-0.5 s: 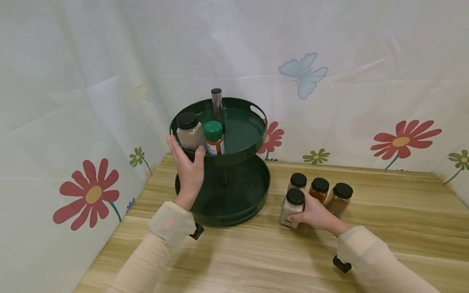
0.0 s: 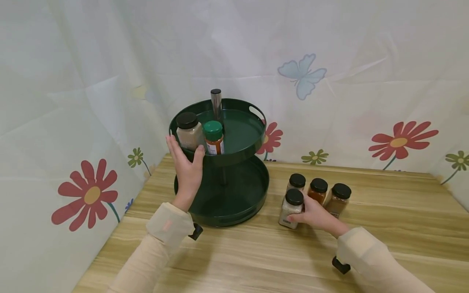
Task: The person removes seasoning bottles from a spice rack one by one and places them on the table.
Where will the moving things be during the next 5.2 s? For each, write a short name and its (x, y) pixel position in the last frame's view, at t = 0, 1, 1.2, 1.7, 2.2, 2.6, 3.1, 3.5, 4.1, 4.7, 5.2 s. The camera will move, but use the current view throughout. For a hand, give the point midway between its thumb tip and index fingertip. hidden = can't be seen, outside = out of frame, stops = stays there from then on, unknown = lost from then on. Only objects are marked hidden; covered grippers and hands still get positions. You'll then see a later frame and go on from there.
right hand: (290, 201) (290, 202) (290, 203) (290, 203) (290, 204) (290, 204) (290, 204) (290, 204) (290, 205) (291, 197) (288, 188)

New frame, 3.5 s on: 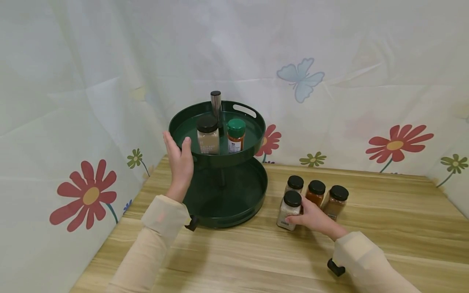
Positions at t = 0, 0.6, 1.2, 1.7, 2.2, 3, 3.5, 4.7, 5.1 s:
right hand: (288, 205) (288, 206) (290, 199) (286, 189) (282, 180) (274, 161) (270, 152) (253, 139) (247, 140)

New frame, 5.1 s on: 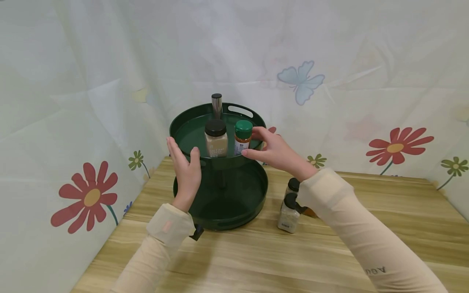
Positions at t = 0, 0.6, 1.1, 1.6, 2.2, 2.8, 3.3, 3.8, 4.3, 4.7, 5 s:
green-capped bottle of orange seasoning: (243, 138) (243, 137) (243, 137) (246, 134) (252, 127) (260, 132) (267, 140) (278, 144) (287, 151) (292, 157) (296, 163)
right hand: (248, 142) (243, 144) (241, 143) (244, 134) (249, 127) (257, 131) (263, 139) (274, 144) (283, 151) (287, 157) (289, 162)

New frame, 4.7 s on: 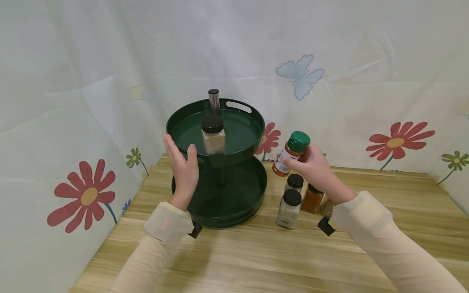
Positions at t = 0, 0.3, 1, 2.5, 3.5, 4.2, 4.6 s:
green-capped bottle of orange seasoning: (291, 154) (294, 159) (303, 169) (322, 190) (318, 207) (314, 211) (314, 212)
right hand: (286, 153) (288, 159) (296, 168) (318, 188) (314, 204) (310, 208) (309, 210)

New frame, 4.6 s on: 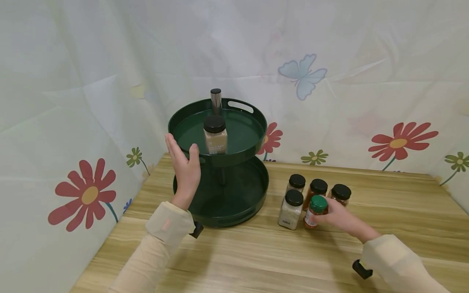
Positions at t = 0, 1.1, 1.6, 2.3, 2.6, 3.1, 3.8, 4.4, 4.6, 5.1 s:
right hand: (311, 210) (310, 212) (310, 214) (312, 212) (314, 207) (315, 202) (315, 201) (316, 201) (316, 199) (313, 186)

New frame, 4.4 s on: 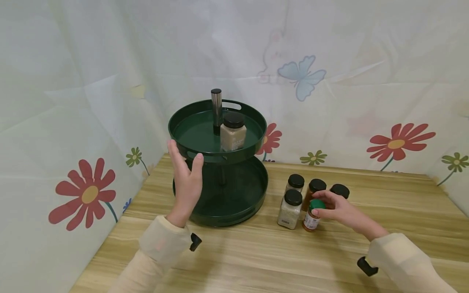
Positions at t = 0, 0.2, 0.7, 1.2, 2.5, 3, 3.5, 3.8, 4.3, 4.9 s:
left hand: (190, 145) (181, 139) (184, 127) (187, 130) unknown
right hand: (315, 200) (315, 199) (312, 186) (308, 179) (290, 161) (283, 154) (268, 144) (263, 141) (256, 134) (246, 136)

